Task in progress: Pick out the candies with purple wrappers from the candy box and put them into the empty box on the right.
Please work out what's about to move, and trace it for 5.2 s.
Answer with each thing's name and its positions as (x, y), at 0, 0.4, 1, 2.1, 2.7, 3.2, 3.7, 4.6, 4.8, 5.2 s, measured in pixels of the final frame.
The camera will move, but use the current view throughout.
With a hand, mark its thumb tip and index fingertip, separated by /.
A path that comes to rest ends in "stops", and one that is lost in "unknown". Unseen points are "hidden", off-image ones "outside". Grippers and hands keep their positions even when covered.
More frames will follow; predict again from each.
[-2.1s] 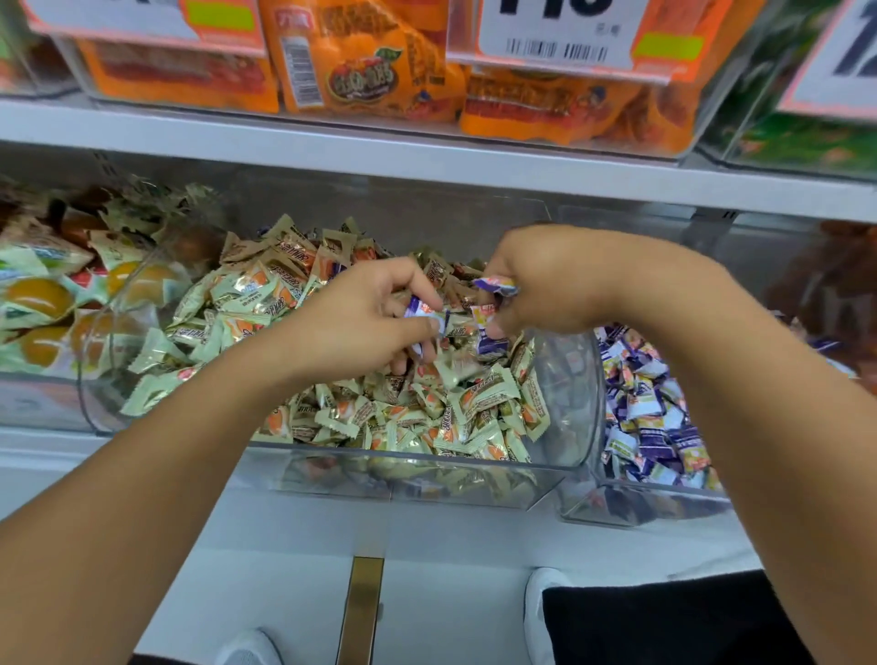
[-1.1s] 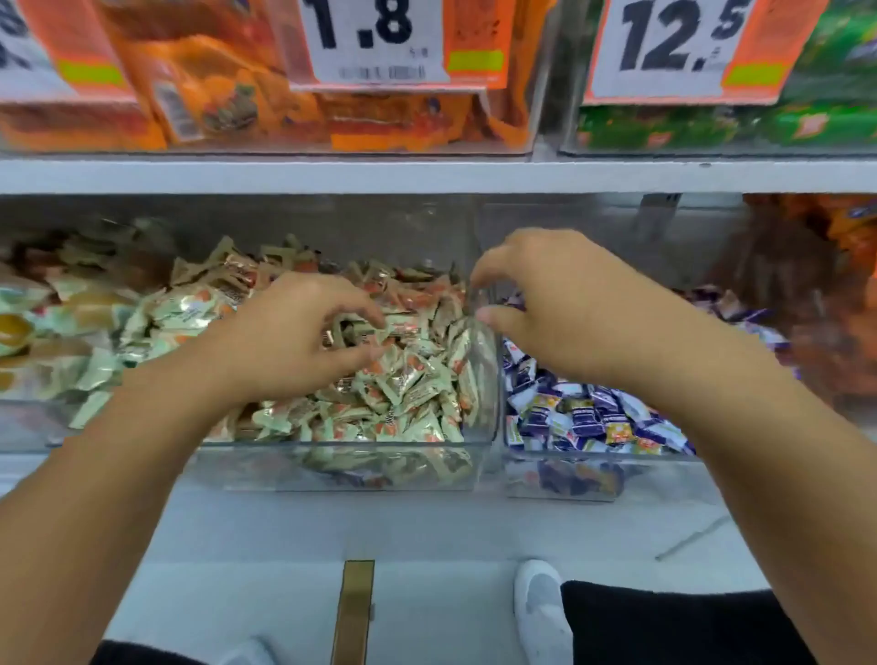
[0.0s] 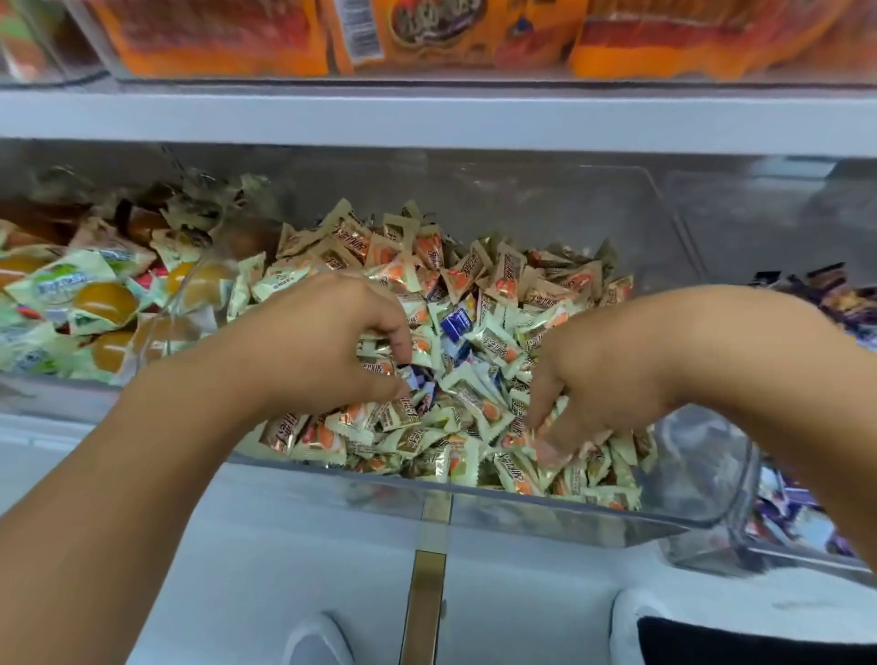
bunch of purple-wrapped candies: (456, 324) (453, 330) (464, 356) (468, 355) (531, 307) (573, 322) hidden hidden hidden hidden
left hand: (418, 392)/(412, 364) (416, 394)/(406, 354) (400, 394)/(423, 344) (400, 380)/(390, 370) (520, 398)/(502, 342) (453, 339)/(469, 309) (376, 383)/(409, 343) (430, 367)/(418, 366) (432, 365)/(429, 350) (466, 358)/(453, 292)
right hand: (532, 462)/(523, 422) (487, 324)/(459, 317) (410, 293)/(422, 307) (410, 287)/(418, 364) (512, 331)/(500, 329) (463, 288)/(526, 325) (527, 388)/(563, 389) (508, 336)/(514, 322) (490, 350)/(474, 325) (452, 328)/(475, 339)

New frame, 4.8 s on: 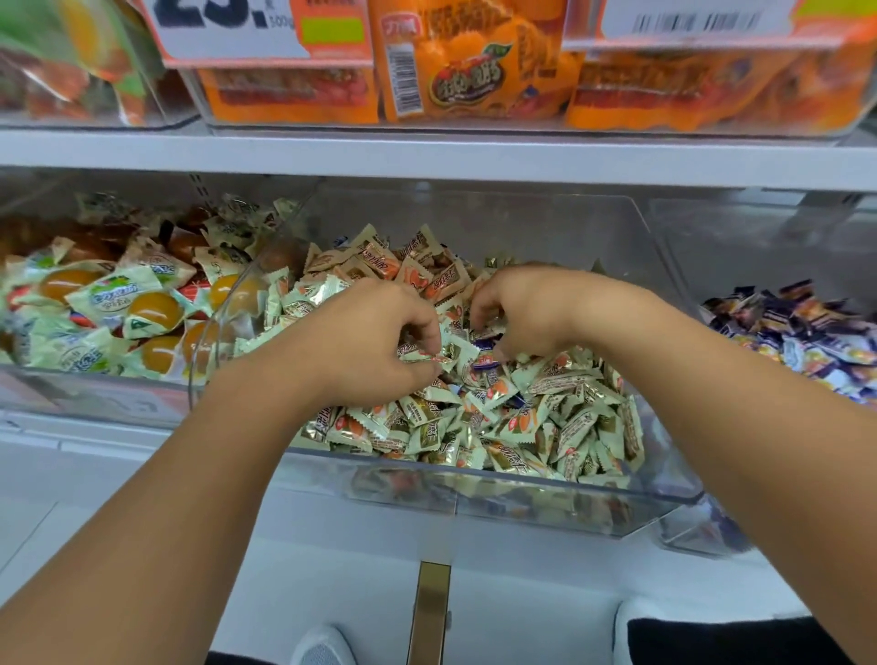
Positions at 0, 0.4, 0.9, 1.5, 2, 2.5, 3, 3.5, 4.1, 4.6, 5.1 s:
bunch of purple-wrapped candies: hidden hidden hidden hidden (722, 314) outside hidden hidden hidden hidden hidden
purple-wrapped candy: (485, 362) (485, 362) (470, 342) (528, 316) (591, 288) (841, 375) hidden hidden hidden hidden hidden
purple-wrapped candy: hidden hidden hidden hidden hidden hidden hidden (525, 470) (525, 466) (524, 463) (769, 298)
left hand: (447, 366)/(444, 353) (478, 358)/(465, 302) (491, 347)/(510, 362) (507, 432)/(498, 423) (605, 308)/(616, 255) (839, 334)/(836, 326) (450, 409)/(465, 419) (470, 447)/(485, 370) (429, 427)/(448, 398) (508, 470)/(505, 449) (651, 339)/(675, 312)
right hand: (498, 355)/(482, 333) (465, 334)/(484, 345) (547, 406)/(560, 398) (518, 414)/(507, 379) (631, 279)/(620, 310) outside/(871, 348) (502, 443)/(518, 490) unknown

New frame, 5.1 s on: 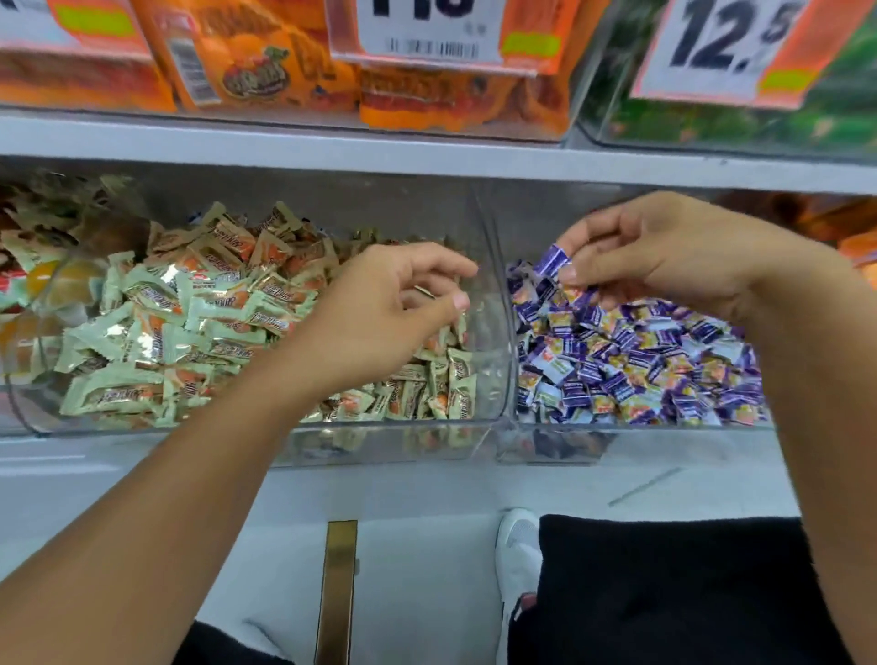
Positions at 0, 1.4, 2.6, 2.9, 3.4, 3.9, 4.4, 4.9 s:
left hand: (463, 301)/(481, 278) (285, 376)/(264, 366) (329, 303)/(331, 304) (320, 336)/(322, 346) (309, 421)/(320, 378) (295, 419)/(317, 343) (294, 415)/(313, 324) (314, 305)/(330, 277)
right hand: (562, 282)/(554, 270) (367, 393)/(352, 354) (346, 341)/(332, 295) (336, 357)/(334, 370) (318, 342)/(331, 368) (275, 311)/(289, 330) (284, 271)/(259, 353) (292, 282)/(289, 297)

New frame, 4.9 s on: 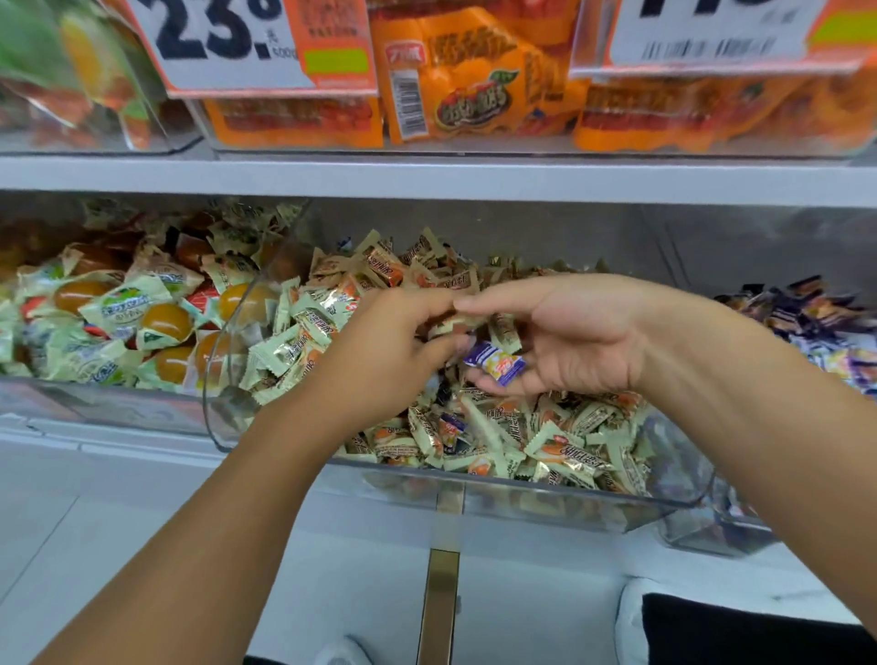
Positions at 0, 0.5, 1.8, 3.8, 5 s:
purple-wrapped candy: (495, 363) (529, 319) hidden hidden hidden
purple-wrapped candy: (451, 429) (451, 429) (452, 396) hidden (513, 450)
left hand: (467, 339)/(484, 309) (461, 384)/(451, 365) (452, 399)/(435, 381) (414, 399)/(432, 432) (504, 418)/(469, 447)
right hand: (454, 317)/(444, 330) (494, 327)/(476, 341) (440, 381)/(447, 361) (467, 479)/(441, 491) (610, 456)/(659, 478)

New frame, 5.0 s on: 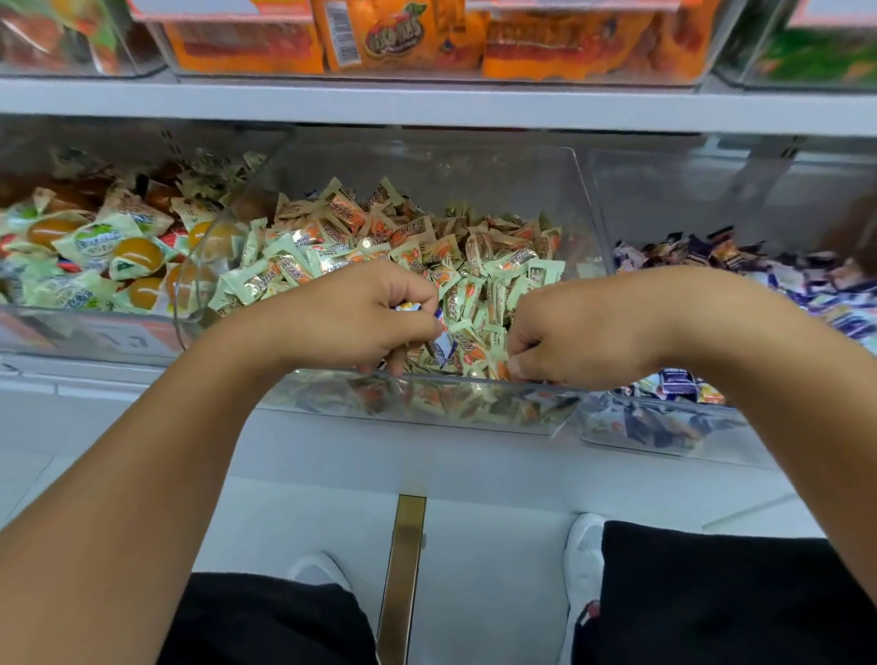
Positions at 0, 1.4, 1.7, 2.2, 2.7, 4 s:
left hand: (439, 326)/(405, 343) (541, 228)/(552, 212) (338, 308)/(342, 274) (357, 347)/(356, 304) (258, 259)/(274, 246) (338, 313)/(344, 286)
right hand: (528, 357)/(561, 366) (682, 226)/(655, 218) (417, 309)/(387, 283) (363, 237)/(374, 273) (294, 216)/(270, 227) (412, 321)/(398, 324)

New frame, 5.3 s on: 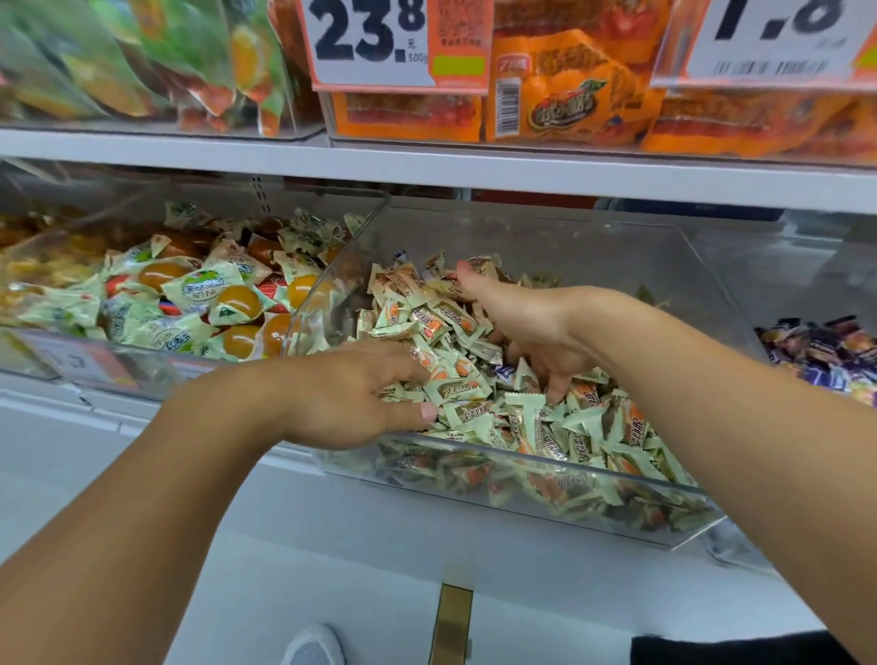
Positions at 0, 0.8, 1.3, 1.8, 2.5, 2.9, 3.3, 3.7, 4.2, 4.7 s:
purple-wrapped candy: hidden (422, 397) (422, 397) (422, 397) (439, 405) (439, 354) (408, 337) (402, 349) (396, 362) (552, 304)
purple-wrapped candy: hidden (466, 346) (474, 315) (515, 371) (515, 371) (514, 371) (474, 341) (523, 342) (596, 345) (687, 347)
handful of green-wrapped candies: (473, 343) (441, 354) (449, 326) (550, 356) (557, 344) hidden hidden hidden hidden hidden
left hand: (439, 408)/(439, 368) (424, 408)/(410, 307) (419, 327)/(420, 283) (437, 417)/(452, 385) (440, 413)/(446, 393) (429, 331)/(424, 342) (451, 352)/(434, 358) (439, 401)/(436, 403) (430, 393)/(430, 367) (527, 327)/(555, 279)
right hand: (453, 259)/(471, 312) (462, 240)/(432, 320) (464, 232)/(427, 301) (529, 344)/(501, 318) (562, 331)/(528, 322) (524, 374)/(535, 358) (438, 358)/(475, 380) (444, 378)/(455, 384) (460, 385)/(471, 378) (602, 328)/(653, 356)

